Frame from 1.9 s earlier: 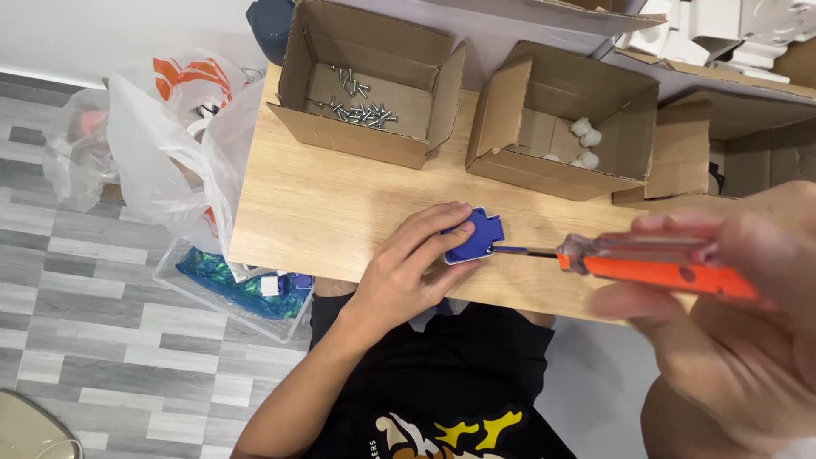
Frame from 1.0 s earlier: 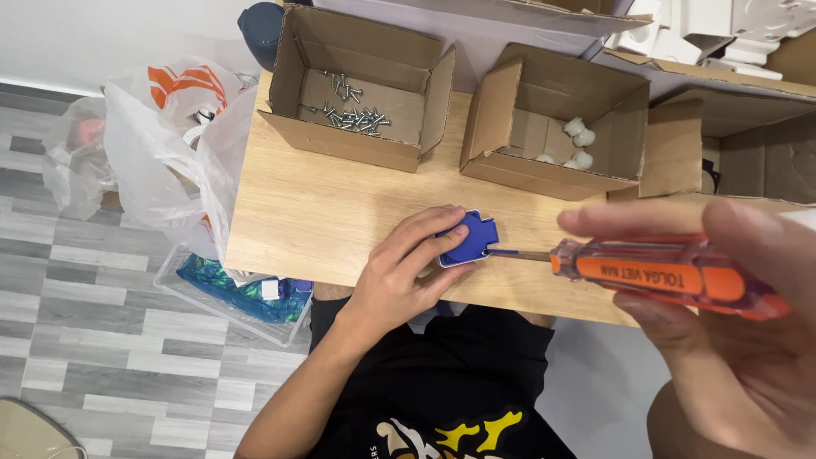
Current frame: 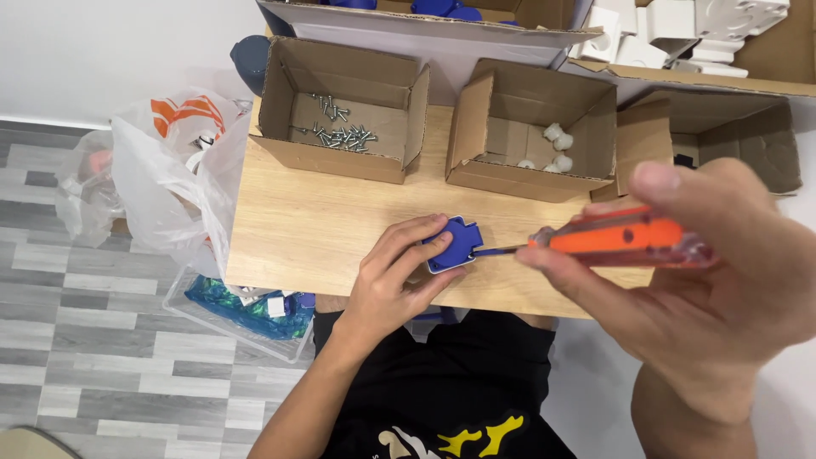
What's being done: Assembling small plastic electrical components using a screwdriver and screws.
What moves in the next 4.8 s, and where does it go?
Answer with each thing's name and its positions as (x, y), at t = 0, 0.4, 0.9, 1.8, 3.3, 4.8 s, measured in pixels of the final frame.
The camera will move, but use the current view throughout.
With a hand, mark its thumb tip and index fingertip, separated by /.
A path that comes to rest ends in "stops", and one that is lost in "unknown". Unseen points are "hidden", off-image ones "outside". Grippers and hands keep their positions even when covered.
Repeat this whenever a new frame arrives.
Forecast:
orange-handled screwdriver: (593, 241) (570, 267) (587, 223) (551, 269) (558, 253) (558, 249)
right hand: (522, 241)/(643, 176) (588, 267)/(546, 230) (573, 242)/(653, 145) (569, 280)/(572, 242) (533, 269)/(566, 209) (512, 271)/(550, 201)

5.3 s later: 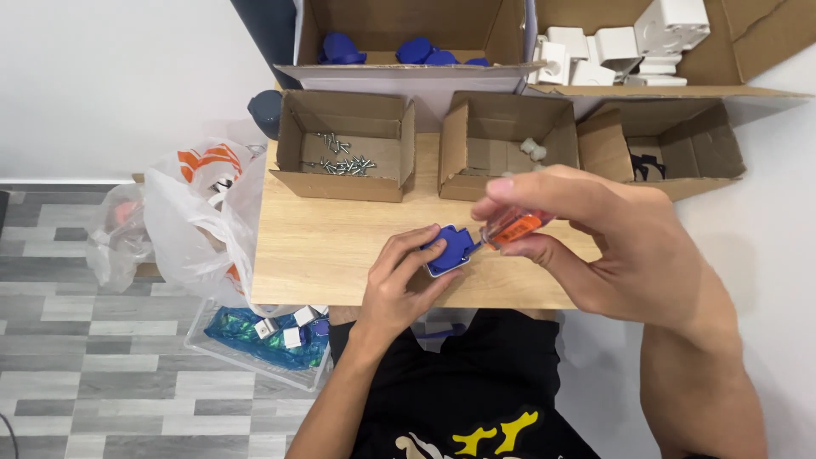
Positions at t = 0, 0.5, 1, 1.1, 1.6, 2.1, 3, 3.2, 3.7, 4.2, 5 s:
orange-handled screwdriver: (510, 228) (528, 226) (603, 302) (583, 288) (626, 304) (443, 91) (516, 136) (577, 192) (559, 277) (563, 283) (567, 293)
small silver screw: hidden hidden hidden hidden hidden hidden (369, 126) (416, 185) (416, 274) (411, 267) (414, 279)
left hand: (462, 277)/(443, 242) (465, 269)/(442, 241) (467, 265)/(447, 237) (468, 267)/(447, 236) (465, 264)/(446, 231) (460, 260)/(442, 234) (472, 285)/(446, 239) (417, 260)/(396, 226) (421, 270)/(415, 254) (418, 275)/(402, 275) (426, 288)/(416, 272)
right hand: (511, 236)/(495, 192) (510, 256)/(548, 193) (591, 286)/(588, 317) (635, 295)/(582, 279) (627, 295)/(611, 293) (435, 105)/(494, 65) (505, 141)/(590, 121) (580, 190)/(655, 181) (577, 281)/(622, 263) (580, 284)/(642, 272) (586, 296)/(646, 281)

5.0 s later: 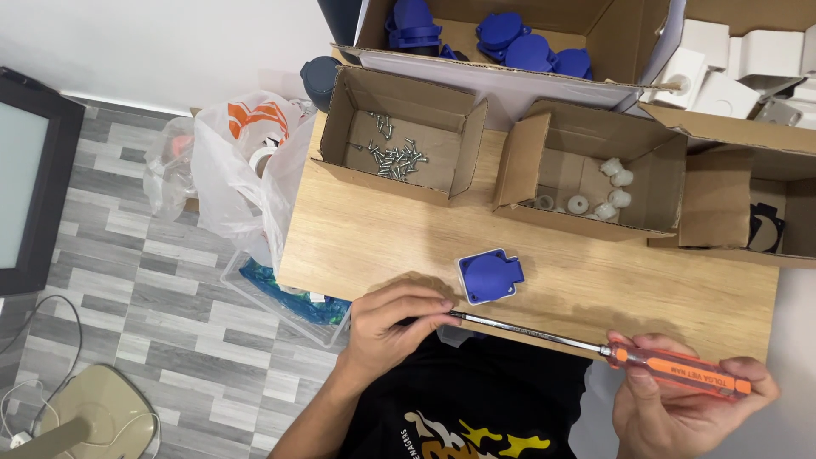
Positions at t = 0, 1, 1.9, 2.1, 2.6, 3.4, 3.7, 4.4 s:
orange-handled screwdriver: (618, 353) (639, 397) (379, 388) (314, 384) (447, 315) (523, 309) hidden hidden
blue-lidded socket on white box: (488, 277) (488, 277) (488, 277) (489, 272) (503, 260) (511, 267) (511, 267) (510, 277)
small silver screw: (447, 312) hidden (479, 392) (478, 357) (525, 285) hidden hidden hidden
left hand: (460, 325)/(452, 306) (474, 385)/(473, 378) (397, 400)/(328, 375) (339, 385)/(178, 387) (485, 328)/(423, 305) (525, 318)/(551, 255) (583, 310)/(482, 286) (638, 288)/(565, 187)
right hand: (641, 364)/(724, 371) (633, 401)/(764, 382) (477, 328)/(494, 260) (477, 298)/(490, 255) (484, 284)/(513, 244) (497, 282)/(513, 245) (501, 281)/(511, 246) (497, 284)/(515, 253)

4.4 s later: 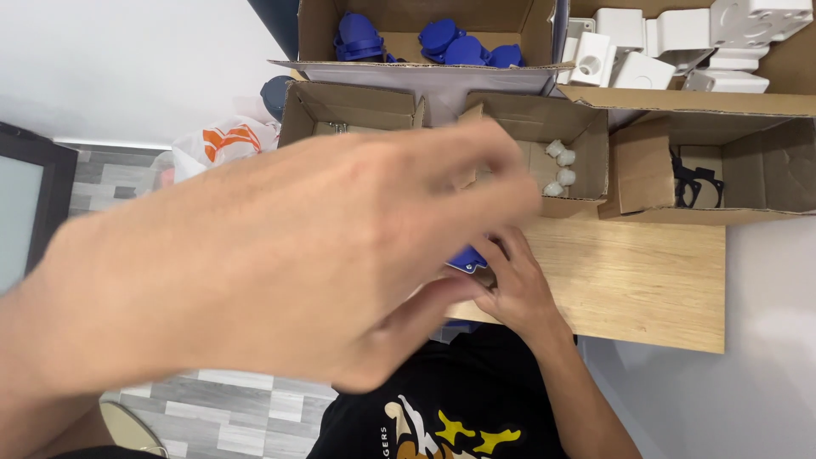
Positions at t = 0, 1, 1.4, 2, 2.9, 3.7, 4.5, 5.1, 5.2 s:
left hand: (520, 230)/(442, 148) (420, 265)/(437, 242) (378, 238)/(411, 260) (507, 222)/(400, 179) (429, 191)/(421, 183) (361, 317)/(478, 301) (461, 291)/(453, 315) (382, 239)/(419, 252) (380, 246)/(430, 266)
right hand: (459, 268)/(469, 235) (475, 272)/(463, 229) (477, 265)/(474, 248) (443, 272)/(462, 236) (450, 273)/(464, 245) (476, 271)/(472, 254) (465, 267)/(468, 240) stops

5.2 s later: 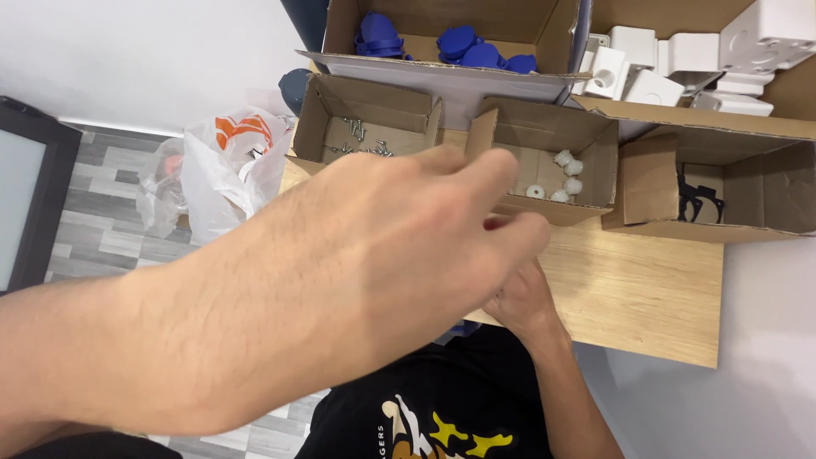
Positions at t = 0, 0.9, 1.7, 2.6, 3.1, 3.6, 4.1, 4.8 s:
orange-handled screwdriver: hidden hidden (511, 231) (474, 219) (435, 207) (467, 239) (247, 95) (269, 70)
blue-lidded socket on white box: hidden (479, 262) (453, 251) (487, 259) (475, 245) stops
left hand: (412, 233)/(461, 256) (408, 198)/(423, 216) (531, 270)/(521, 221) (477, 255)/(535, 184) (435, 232)/(467, 221) (419, 288)/(465, 287) (317, 98)/(263, 41) (310, 77)/(225, 26)
right hand: (470, 270)/(479, 244) (461, 269)/(476, 240) (478, 279)/(484, 252) (471, 267)/(483, 238) (469, 264)/(470, 225) (470, 266)/(466, 230) (466, 268)/(469, 224) (462, 264)/(470, 223)

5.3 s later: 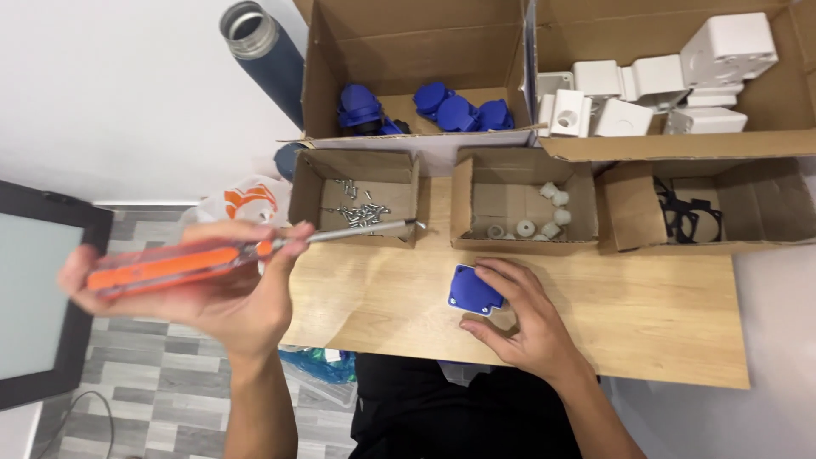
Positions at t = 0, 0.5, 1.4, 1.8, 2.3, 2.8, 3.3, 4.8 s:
orange-handled screwdriver: (229, 258) (327, 341) (351, 346) (354, 347) (363, 340) (385, 352) (380, 360) (591, 250)
small silver screw: (421, 226) (502, 347) (508, 356) (504, 354) (500, 349) (511, 341) (523, 333) (477, 295)
left hand: (293, 213)/(112, 249) (368, 330)/(247, 318) (381, 339)/(277, 320) (388, 340)/(287, 322) (403, 338)/(295, 317) (397, 354)/(329, 341) (403, 363)/(267, 369) (523, 324)/(492, 266)
right hand: (464, 324)/(478, 271) (488, 357)/(507, 335) (502, 356)/(509, 351) (499, 352)/(504, 350) (499, 346)/(504, 347) (525, 349)/(520, 344) (514, 349)/(531, 322) (603, 257)/(701, 212)

